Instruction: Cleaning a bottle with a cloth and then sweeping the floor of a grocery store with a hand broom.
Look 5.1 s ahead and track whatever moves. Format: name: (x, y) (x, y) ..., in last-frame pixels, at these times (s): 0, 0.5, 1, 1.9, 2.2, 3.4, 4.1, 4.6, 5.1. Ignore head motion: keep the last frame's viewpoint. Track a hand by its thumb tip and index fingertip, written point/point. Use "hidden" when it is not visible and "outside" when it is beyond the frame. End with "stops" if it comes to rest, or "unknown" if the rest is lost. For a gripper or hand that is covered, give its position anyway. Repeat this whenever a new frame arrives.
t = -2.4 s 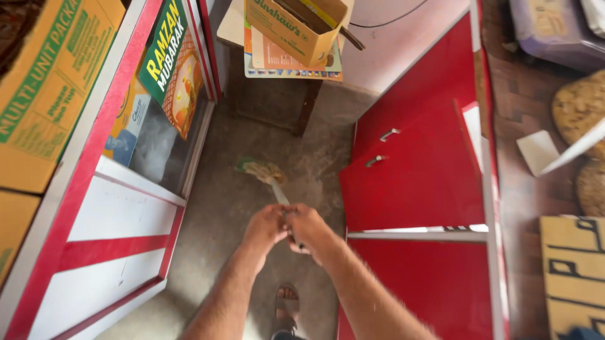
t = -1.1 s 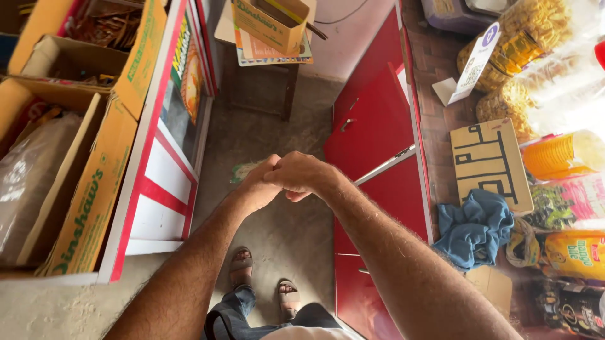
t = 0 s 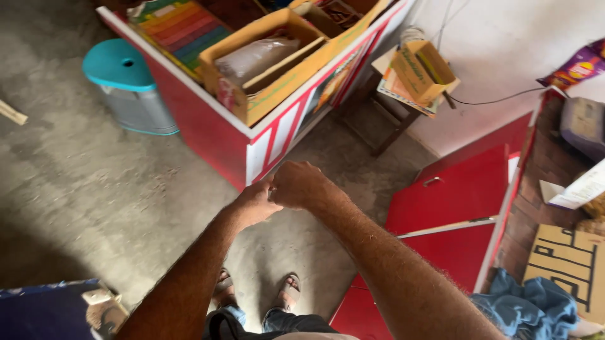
grass hand broom with green tip and pale handle: hidden (169, 200) (51, 150) outside outside outside outside outside outside
left hand: (284, 206)/(282, 185) (189, 183)/(191, 164) (116, 142)/(116, 138) (4, 16)/(12, 16) outside outside outside outside outside
right hand: (275, 198)/(282, 197) (163, 171)/(165, 167) (66, 129)/(84, 128) outside outside outside outside outside outside

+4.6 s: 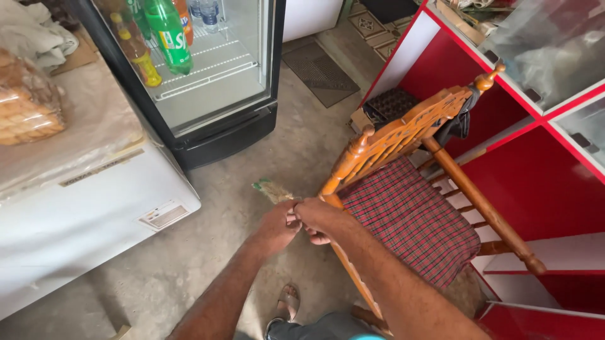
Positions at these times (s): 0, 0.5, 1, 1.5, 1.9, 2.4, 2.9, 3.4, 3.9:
grass hand broom with green tip and pale handle: (282, 196) (274, 147) (260, 117) (262, 113) (278, 104) (294, 88) (308, 65) (316, 49) (331, 29)
left hand: (300, 221)/(302, 203) (299, 171)/(303, 157) (283, 142)/(285, 123) (284, 134)/(287, 118) (296, 126)/(299, 110) (307, 113)/(310, 97) (306, 87)/(307, 77) (318, 70)/(319, 63) (334, 42)/(330, 40)
right hand: (298, 216)/(294, 219) (296, 159)/(289, 162) (277, 124)/(276, 134) (278, 117)/(273, 125) (293, 113)/(292, 121) (310, 100)/(305, 104) (324, 83)/(322, 83) (333, 63)/(332, 68) (348, 41)/(352, 47)

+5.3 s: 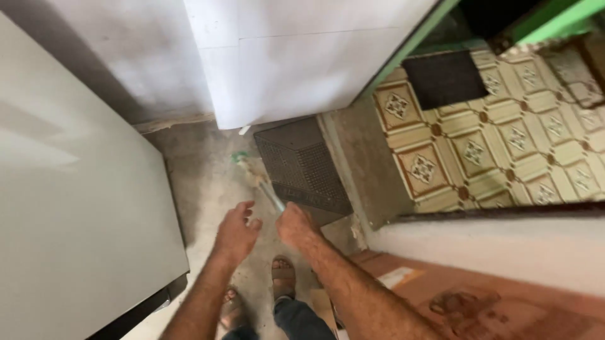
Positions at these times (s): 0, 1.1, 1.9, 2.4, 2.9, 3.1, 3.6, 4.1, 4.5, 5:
grass hand broom with green tip and pale handle: (262, 182) (228, 186) (198, 208) (225, 212) (219, 188) (201, 210) (214, 223) (237, 210) (209, 244) (190, 283)
left hand: (259, 221)/(251, 202) (229, 195)/(221, 187) (227, 201)/(219, 193) (227, 216)/(220, 208) (221, 218)/(212, 209) (223, 226)/(214, 217) (230, 240)/(221, 230) (235, 241)/(227, 232) (229, 254)/(219, 246) (221, 267)/(211, 258)
right hand: (284, 220)/(289, 214) (276, 226)/(272, 219) (258, 229)/(254, 220) (274, 236)/(272, 221) (254, 234)/(254, 217) (247, 245)/(245, 230) (260, 267)/(255, 241) (272, 251)/(269, 234) (259, 273)/(254, 261) (252, 313)/(250, 300)

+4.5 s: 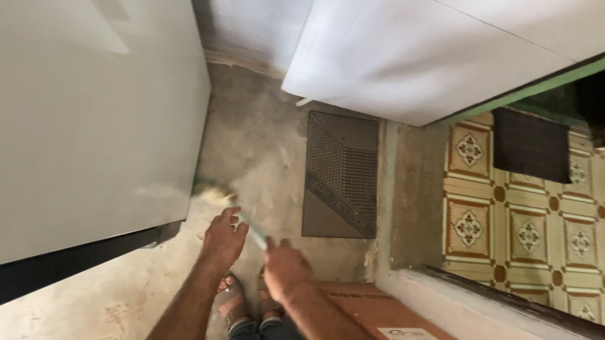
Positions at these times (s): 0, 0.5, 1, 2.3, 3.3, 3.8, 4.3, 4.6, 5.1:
grass hand broom with green tip and pale handle: (228, 200) (185, 235) (260, 203) (342, 134) (462, 166) (459, 223) (428, 242) (397, 269) (326, 280)
left hand: (244, 222)/(236, 208) (228, 233)/(220, 218) (236, 222)/(228, 207) (347, 131)/(344, 118) (451, 160)/(453, 155) (420, 227)/(426, 228) (391, 240)/(396, 242) (378, 256)/(382, 260) (340, 270)/(346, 275)
right hand: (271, 263)/(269, 244) (241, 305)/(243, 288) (273, 283)/(284, 255) (336, 183)/(338, 181) (431, 185)/(424, 191) (420, 214)/(417, 227) (382, 218)/(376, 228) (362, 234)/(354, 243) (275, 247)/(273, 256)

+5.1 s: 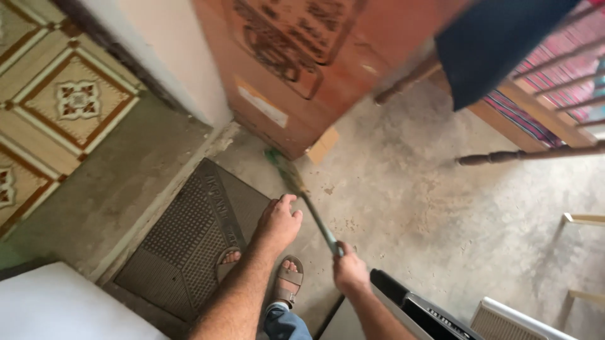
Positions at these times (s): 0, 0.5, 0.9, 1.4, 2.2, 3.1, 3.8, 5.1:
grass hand broom with green tip and pale handle: (302, 191) (337, 201) (383, 168) (440, 155) (408, 135) (488, 137) (461, 142) (484, 182)
left hand: (299, 212)/(292, 197) (362, 223)/(356, 208) (394, 212)/(388, 197) (418, 183)/(413, 170) (425, 162)/(421, 151) (443, 155)/(438, 145) (447, 160)/(442, 150) (505, 208)/(501, 197)
right hand: (334, 255)/(336, 243) (372, 278)/(371, 266) (399, 238)/(403, 228) (435, 214)/(439, 212) (418, 204)/(424, 193) (461, 182)/(468, 177) (454, 202)/(457, 196) (500, 254)/(500, 247)

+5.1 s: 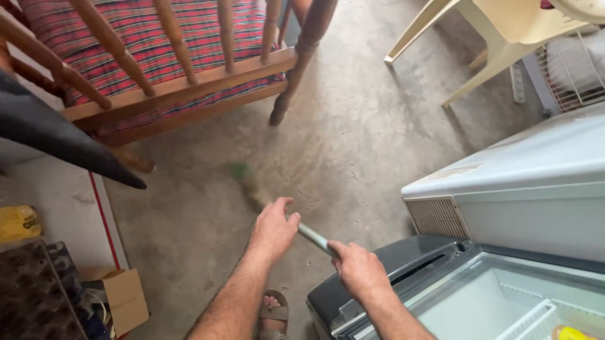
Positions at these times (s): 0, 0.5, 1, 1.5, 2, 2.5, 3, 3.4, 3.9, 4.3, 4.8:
grass hand broom with green tip and pale handle: (262, 203) (276, 182) (343, 178) (360, 182) (336, 173) (349, 195) (371, 211) (379, 217) (355, 220) (396, 207) (386, 153)
left hand: (296, 216)/(289, 200) (313, 211)/(310, 195) (340, 217)/(336, 203) (342, 214)/(339, 200) (343, 200)/(340, 186) (337, 179)/(338, 165) (371, 178)/(373, 169) (377, 163)/(381, 160) (392, 179)/(395, 176) (386, 174)/(390, 171) (383, 163)/(387, 159)
right hand: (336, 259)/(334, 243) (309, 257)/(308, 239) (351, 248)/(356, 235) (369, 248)/(372, 236) (323, 256)/(331, 247) (300, 215)/(298, 213) (331, 197)/(326, 196) (343, 183)/(338, 194) (328, 181)/(324, 185) (341, 194)/(349, 208) (342, 173)/(348, 183)

